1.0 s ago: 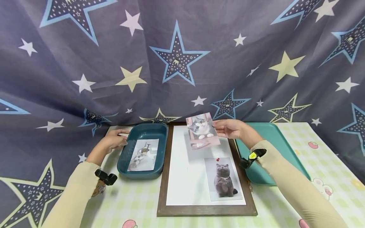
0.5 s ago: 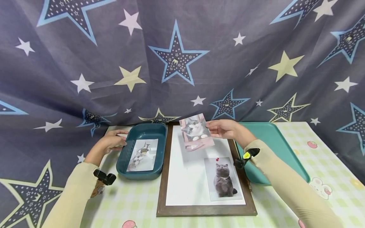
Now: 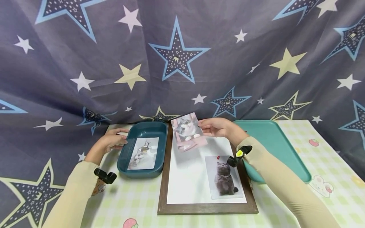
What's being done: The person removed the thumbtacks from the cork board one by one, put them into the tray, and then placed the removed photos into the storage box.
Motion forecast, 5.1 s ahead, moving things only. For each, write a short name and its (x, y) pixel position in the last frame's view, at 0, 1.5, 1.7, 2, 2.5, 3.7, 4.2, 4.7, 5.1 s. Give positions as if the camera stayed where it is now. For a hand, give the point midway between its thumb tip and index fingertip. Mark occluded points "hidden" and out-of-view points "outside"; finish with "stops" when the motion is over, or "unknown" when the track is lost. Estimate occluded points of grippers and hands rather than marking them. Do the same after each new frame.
pink photo of a grey and white cat: (189, 132) (180, 139) (180, 139) (180, 140) (178, 140) (174, 140) (170, 142) stops
right hand: (193, 124) (185, 131) (184, 131) (185, 131) (183, 131) (179, 131) (175, 133) (174, 134) (174, 135)

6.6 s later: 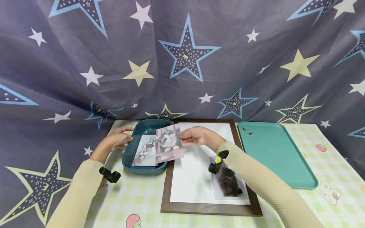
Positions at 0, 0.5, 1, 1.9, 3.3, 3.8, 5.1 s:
pink photo of a grey and white cat: (169, 142) (166, 143) (163, 142) (156, 140) stops
right hand: (175, 136) (173, 135) (170, 134) (163, 133) stops

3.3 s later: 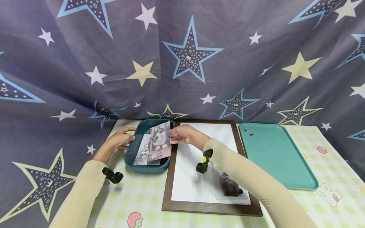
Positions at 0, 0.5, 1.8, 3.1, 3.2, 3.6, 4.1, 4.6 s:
pink photo of a grey and white cat: (160, 141) (160, 141) (159, 141) (154, 141) (154, 141) (154, 143) stops
right hand: (165, 135) (165, 135) (163, 135) (158, 134) (157, 135) (157, 136) (156, 137) (158, 134)

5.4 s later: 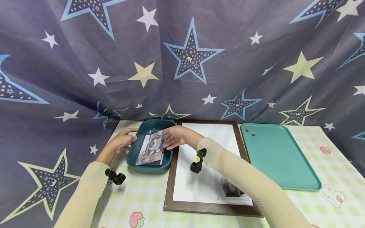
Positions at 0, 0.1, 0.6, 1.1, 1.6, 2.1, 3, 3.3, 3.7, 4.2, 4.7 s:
left hand: (134, 134) (134, 134) (135, 133) (134, 134) (134, 134) (135, 134) (134, 134) (134, 134) (134, 135) (142, 129) (192, 137)
right hand: (159, 135) (160, 136) (160, 136) (162, 136) (162, 137) (162, 138) (161, 138) (161, 136) (168, 132) (188, 128) (210, 133)

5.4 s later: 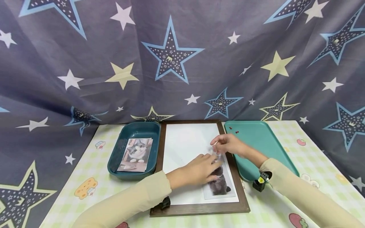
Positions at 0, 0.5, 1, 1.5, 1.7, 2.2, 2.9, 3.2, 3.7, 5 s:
left hand: (215, 169) (215, 173) (215, 174) (214, 175) (214, 177) stops
right hand: (208, 145) (207, 152) (208, 155) (207, 157) stops

